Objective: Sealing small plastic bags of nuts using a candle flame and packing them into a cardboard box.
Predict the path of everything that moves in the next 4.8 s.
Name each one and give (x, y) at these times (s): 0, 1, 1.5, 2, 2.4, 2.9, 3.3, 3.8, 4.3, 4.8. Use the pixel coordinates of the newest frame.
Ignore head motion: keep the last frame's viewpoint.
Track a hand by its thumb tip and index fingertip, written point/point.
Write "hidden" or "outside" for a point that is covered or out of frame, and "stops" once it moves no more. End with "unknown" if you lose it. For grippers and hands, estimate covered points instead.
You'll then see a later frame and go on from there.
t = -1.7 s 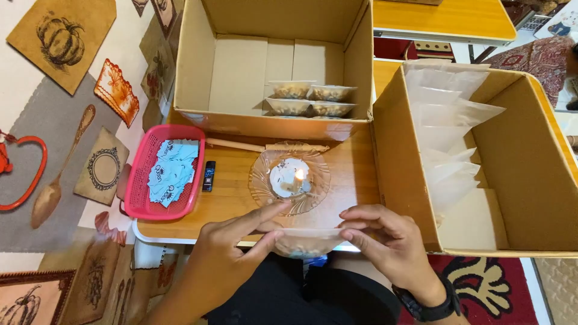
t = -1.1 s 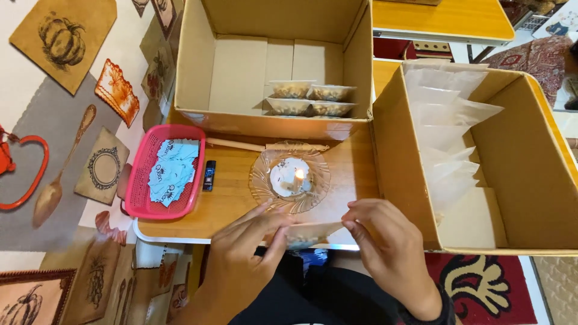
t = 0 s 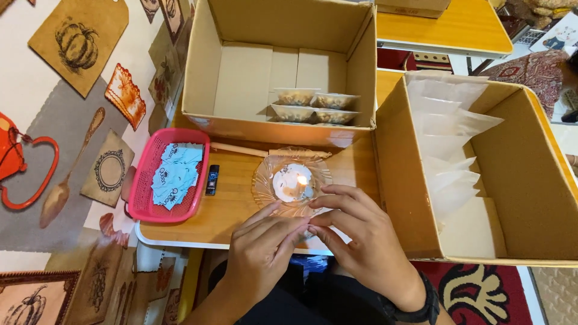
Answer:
left hand: (304, 228)/(307, 221) (283, 225)/(288, 220) (283, 222)/(289, 213) (282, 224)/(287, 219) (281, 225)/(285, 217) (281, 224)/(286, 218) (282, 227)/(288, 222) (282, 231)/(289, 222) (282, 223)/(289, 218) (282, 230)/(296, 225)
right hand: (311, 231)/(312, 224) (342, 236)/(336, 225) (347, 231)/(347, 204) (342, 222)/(340, 214) (342, 222)/(342, 212) (355, 220)/(353, 222) (352, 225)/(327, 214) (324, 229)/(320, 222) (344, 222)/(342, 218) (356, 226)/(348, 229)

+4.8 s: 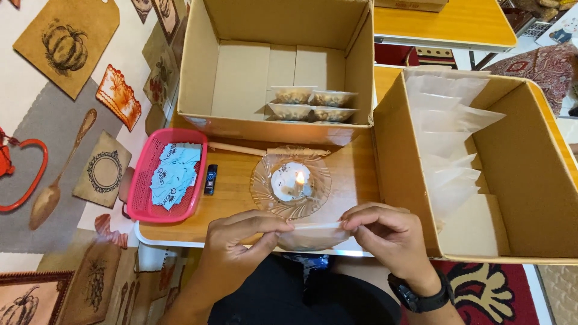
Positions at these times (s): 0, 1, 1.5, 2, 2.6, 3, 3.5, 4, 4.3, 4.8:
small clear plastic bag of nuts: (312, 237) (306, 237) (292, 243) (304, 235) (308, 242) (298, 241) (295, 232) (304, 238) (309, 240) (306, 248)
left hand: (276, 231)/(290, 226) (283, 232)/(284, 219) (273, 235)/(281, 229) (273, 231)/(279, 227) (293, 234)/(296, 232) (295, 234)/(295, 225) (274, 223)/(276, 219) (273, 227)/(276, 220) (274, 233)/(281, 229) (264, 237)/(276, 245)
right hand: (352, 226)/(345, 230) (348, 231)/(337, 237) (334, 251)/(325, 245) (337, 228)/(333, 211) (311, 254)/(311, 225) (299, 235)/(299, 227) (323, 226)/(324, 222) (343, 228)/(344, 220) (351, 233)/(349, 230) (348, 238)/(340, 242)

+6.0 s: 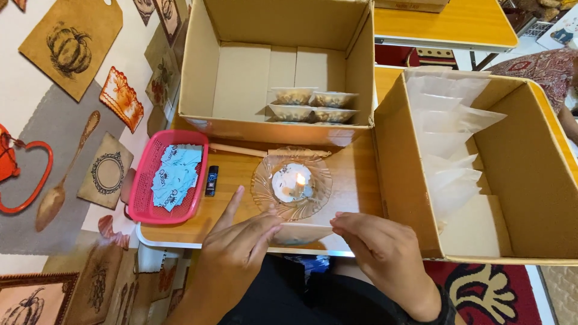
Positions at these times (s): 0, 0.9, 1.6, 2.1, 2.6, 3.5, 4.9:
small clear plastic bag of nuts: (303, 234) (300, 241) (300, 233) (307, 237) (312, 248) (317, 243) (315, 238)
left hand: (276, 226)/(277, 223) (297, 237)/(294, 237) (277, 225)/(281, 222) (278, 224)/(283, 219) (275, 237)/(286, 246) (288, 241)/(295, 228) (294, 235)/(296, 232)
right hand: (336, 232)/(337, 222) (302, 242)/(302, 235) (331, 230)/(327, 225) (345, 227)/(343, 220) (353, 234)/(346, 239) (358, 229)/(349, 233) (349, 236)/(348, 233)

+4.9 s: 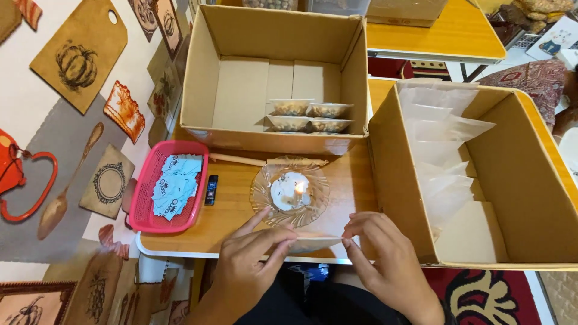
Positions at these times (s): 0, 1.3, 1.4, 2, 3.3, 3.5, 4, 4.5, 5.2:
small clear plastic bag of nuts: (312, 243) (296, 237) (296, 236) (304, 246) (309, 248) (303, 249) stops
left hand: (292, 241)/(294, 238) (278, 236)/(279, 229) (275, 234)/(277, 227) (274, 235)/(280, 227) (279, 258)/(289, 242) (277, 248)/(285, 237) (278, 242)/(277, 216) (280, 241)/(280, 240) (302, 243)/(298, 245)
right hand: (346, 241)/(345, 238) (321, 235)/(322, 232) (324, 235)/(324, 231) (341, 238)/(341, 232) (345, 238)/(336, 239) (342, 244)/(330, 243) (329, 244)/(324, 223) (334, 237)/(337, 235) (306, 246)/(307, 238)

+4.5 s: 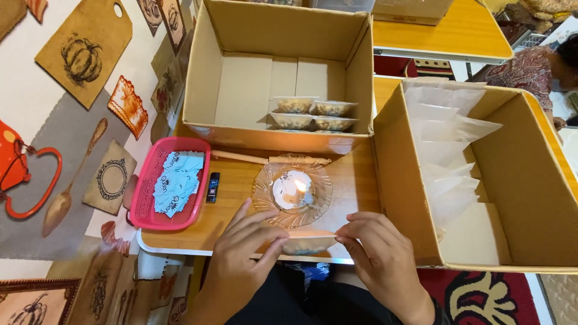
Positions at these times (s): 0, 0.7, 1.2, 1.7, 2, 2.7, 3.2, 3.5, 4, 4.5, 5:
small clear plastic bag of nuts: (308, 243) (307, 246) (303, 245) (301, 241) (306, 241) (310, 252) (315, 250) (322, 249) (312, 247) (313, 234) (313, 238)
left hand: (285, 241)/(285, 239) (307, 242)/(303, 245) (302, 239)/(301, 237) (280, 235)/(283, 227) (279, 236)/(283, 226) (283, 243)/(289, 234) (280, 243)/(292, 251) (297, 257)/(299, 250) (291, 240)/(294, 224) (290, 232)/(293, 231) (295, 238)/(296, 230)
right hand: (339, 237)/(342, 235) (311, 246)/(313, 237) (309, 242)/(311, 235) (329, 239)/(329, 234) (337, 237)/(338, 231) (344, 244)/(341, 236) (350, 240)/(342, 245) (355, 235)/(344, 238) (338, 251)/(333, 240) (342, 227)/(343, 228) (339, 240)/(345, 236)

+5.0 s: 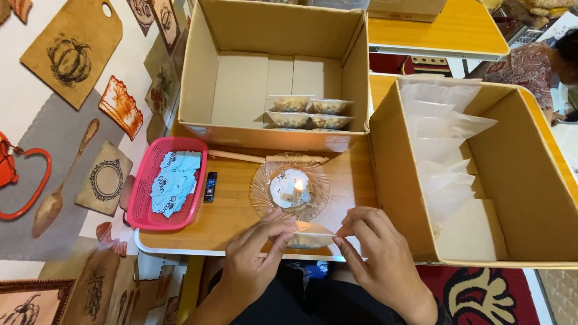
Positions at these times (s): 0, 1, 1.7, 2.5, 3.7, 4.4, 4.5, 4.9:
small clear plastic bag of nuts: (310, 237) (302, 245) (307, 245) (309, 247) (310, 237) (317, 224) (316, 222) (316, 216)
left hand: (292, 238)/(292, 229) (292, 236)/(298, 229) (308, 242)/(308, 237) (299, 236)/(303, 227) (301, 221)/(304, 224) (297, 219)/(297, 227) (295, 218)/(296, 227) (293, 216)/(293, 230)
right hand: (336, 238)/(342, 234) (315, 242)/(312, 231) (315, 239)/(319, 234) (331, 224)/(325, 221) (320, 207)/(312, 215) (322, 195)/(320, 205) (321, 192)/(319, 203) (316, 188)/(314, 193)

